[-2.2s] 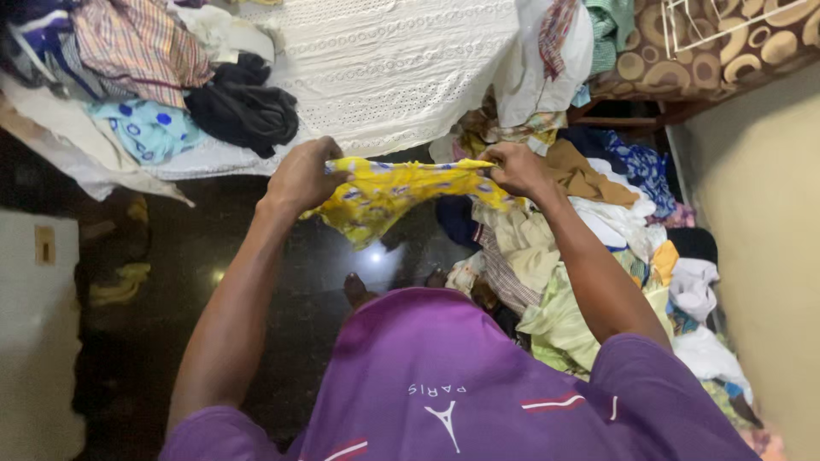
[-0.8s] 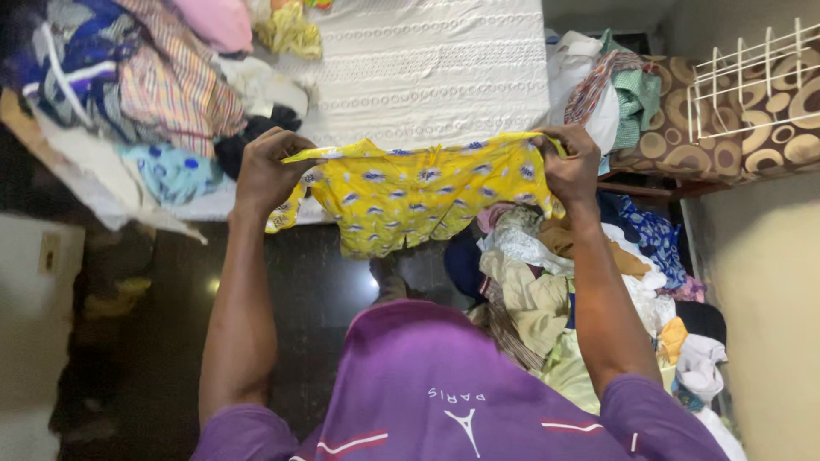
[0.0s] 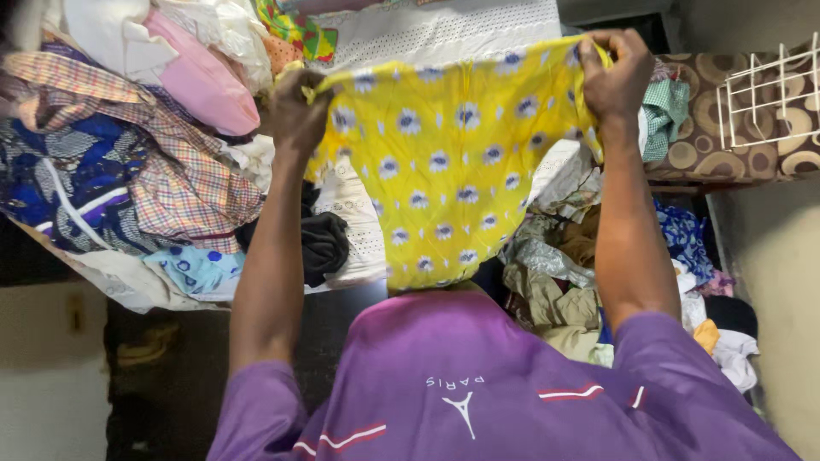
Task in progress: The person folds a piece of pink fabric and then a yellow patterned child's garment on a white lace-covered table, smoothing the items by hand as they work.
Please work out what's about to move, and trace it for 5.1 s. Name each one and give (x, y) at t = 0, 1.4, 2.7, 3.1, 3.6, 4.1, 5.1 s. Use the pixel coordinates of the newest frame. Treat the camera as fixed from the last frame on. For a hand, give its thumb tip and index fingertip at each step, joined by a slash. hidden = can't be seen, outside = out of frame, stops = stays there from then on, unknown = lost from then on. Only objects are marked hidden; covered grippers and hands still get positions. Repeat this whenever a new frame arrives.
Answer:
yellow floral child's garment: (442, 166) (445, 151) (448, 137) (444, 153) (452, 156) (462, 153) (450, 168)
left hand: (338, 89)/(325, 87) (343, 108)/(329, 83) (346, 110)/(335, 88) (357, 116)/(331, 95) (369, 112)/(344, 88) (429, 141)/(411, 114) (437, 219)/(420, 198)
right hand: (588, 46)/(590, 44) (408, 91)/(398, 81) (366, 98)/(361, 75) (410, 101)/(416, 73) (426, 119)/(434, 92) (505, 118)/(515, 99) (469, 209)/(467, 182)

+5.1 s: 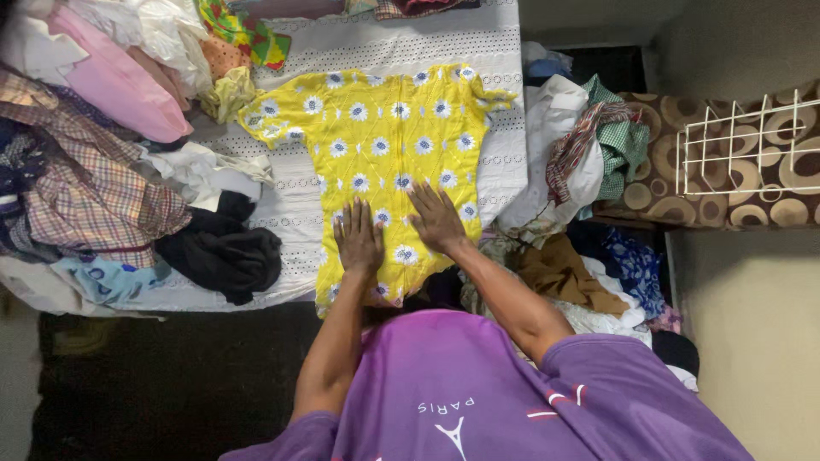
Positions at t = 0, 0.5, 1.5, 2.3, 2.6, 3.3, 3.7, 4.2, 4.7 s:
yellow floral child's garment: (395, 173) (394, 177) (405, 159) (395, 171) (383, 174) (387, 163) (393, 160) (388, 167) (399, 165)
left hand: (379, 224)/(364, 202) (347, 241)/(325, 223) (348, 256)/(329, 237) (411, 213)/(402, 194) (419, 197)/(410, 177) (424, 189)/(416, 175) (431, 182)/(426, 164) (507, 140)/(509, 119) (506, 122)/(511, 115)
right hand: (411, 216)/(411, 188) (472, 209)/(482, 189) (480, 232)/(485, 227) (494, 170)/(500, 162) (503, 130)/(510, 113) (515, 82)/(517, 83) (530, 99)/(527, 105) (526, 105)/(523, 112) (540, 107)/(540, 111)

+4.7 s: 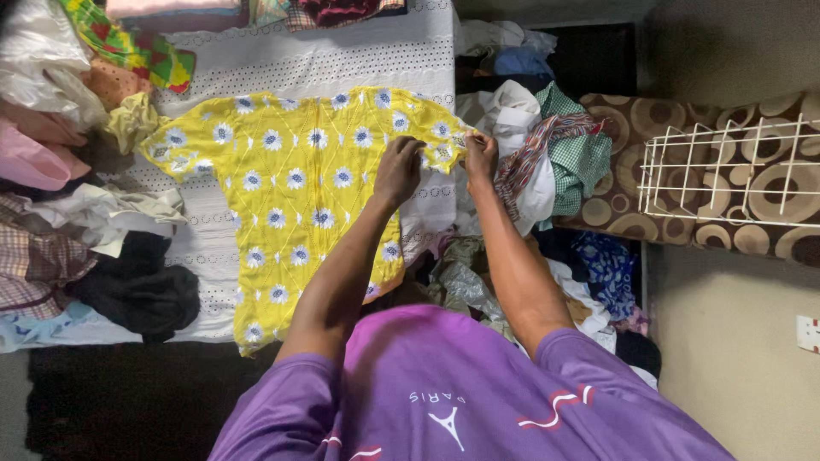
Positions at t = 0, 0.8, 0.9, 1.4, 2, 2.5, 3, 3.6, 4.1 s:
yellow floral child's garment: (315, 207) (303, 206) (301, 206) (317, 201) (335, 199) (302, 201) (300, 196) (309, 185) (306, 186)
left hand: (423, 159)/(427, 151) (401, 133)/(394, 120) (390, 126)/(389, 116) (383, 99)/(391, 111) (360, 92)/(373, 98) (268, 97)/(280, 106) (260, 110)/(246, 86) (346, 189)/(348, 162) (338, 186)/(346, 163)
right hand: (468, 132)/(471, 134) (416, 127)/(421, 124) (403, 122)/(409, 119) (394, 141)/(396, 121) (407, 193)/(416, 187) (336, 187)/(340, 179) (335, 189)/(336, 174) (350, 209)/(348, 188) (344, 277)/(341, 253)

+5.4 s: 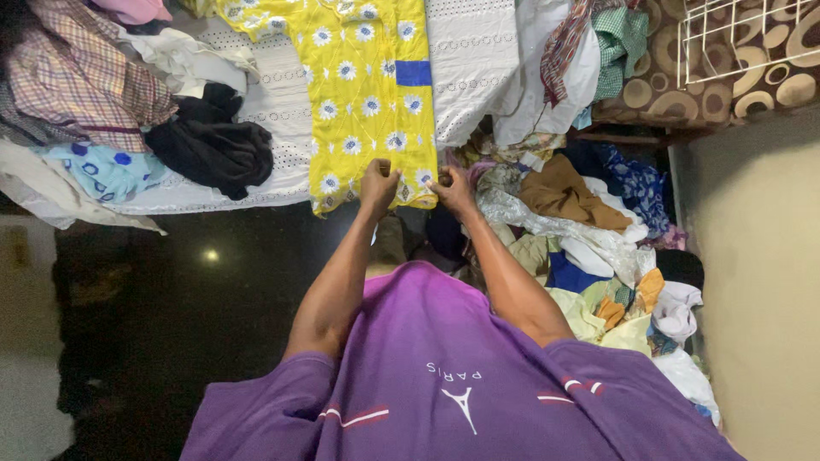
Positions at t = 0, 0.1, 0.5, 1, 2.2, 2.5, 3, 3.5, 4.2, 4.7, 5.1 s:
yellow floral child's garment: (369, 79) (369, 79) (371, 81) (374, 83) (368, 66) (375, 63) (380, 76) (382, 76) (387, 79) (368, 78) (371, 85)
left hand: (399, 170)/(386, 164) (399, 171)/(387, 166) (399, 175)/(393, 178) (401, 174)/(396, 175) (388, 112)/(386, 91) (422, 71)/(428, 48) (438, 25)/outside outside (401, 12)/(394, 5) (429, 42)/(423, 31) (403, 48)/(387, 23)
right hand: (425, 181)/(431, 170) (426, 187)/(431, 175) (437, 194)/(443, 196) (427, 181)/(425, 175) (415, 109)/(419, 92) (410, 100)/(424, 79) (416, 82)/(426, 77) (420, 10)/outside outside (435, 5)/outside (412, 1)/outside

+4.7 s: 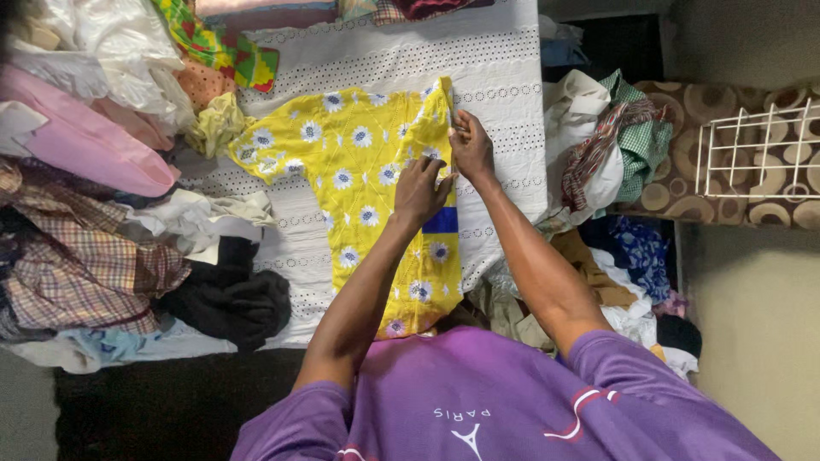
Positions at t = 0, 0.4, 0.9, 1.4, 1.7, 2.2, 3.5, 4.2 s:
yellow floral child's garment: (387, 211) (391, 221) (388, 222) (388, 226) (394, 224) (419, 205) (421, 207) (442, 201)
left hand: (451, 179)/(443, 167) (423, 181)/(404, 156) (419, 186)/(390, 160) (369, 173)/(337, 147) (294, 165)/(262, 141) (287, 151)/(267, 131) (372, 88)/(368, 87) (474, 98)/(462, 102)
right hand: (452, 130)/(462, 110) (429, 131)/(423, 105) (420, 134)/(425, 98) (417, 152)/(425, 123) (399, 189)/(401, 175) (354, 240)/(372, 217) (378, 222)/(388, 202) (432, 209)/(442, 198)

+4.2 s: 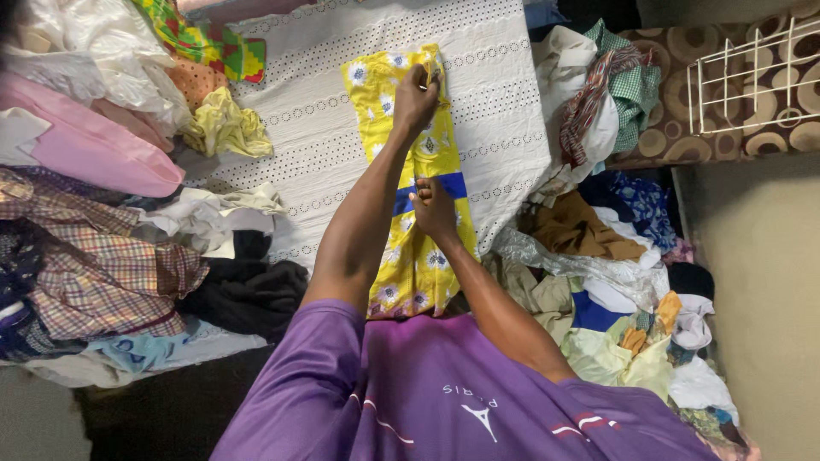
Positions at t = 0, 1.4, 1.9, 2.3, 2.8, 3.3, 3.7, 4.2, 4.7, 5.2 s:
yellow floral child's garment: (420, 186) (413, 232) (419, 237) (414, 243) (412, 238) (407, 227) (406, 221) (409, 223) (407, 224) (397, 235)
left hand: (436, 77)/(425, 83) (402, 294)/(392, 283) (419, 339)/(407, 321) (397, 326)/(389, 320) (423, 349)/(408, 339) (399, 343)/(397, 340) (420, 315)/(406, 294) (421, 319)/(406, 294) (396, 278)/(388, 265) (392, 222)/(365, 197)
right hand: (411, 196)/(420, 183) (403, 232)/(409, 220) (416, 280)/(422, 260) (431, 300)/(432, 289) (435, 296)/(434, 289) (436, 311)/(439, 300) (452, 306)/(444, 294) (389, 279)/(372, 257) (376, 242)/(372, 209) (378, 273)/(372, 248)

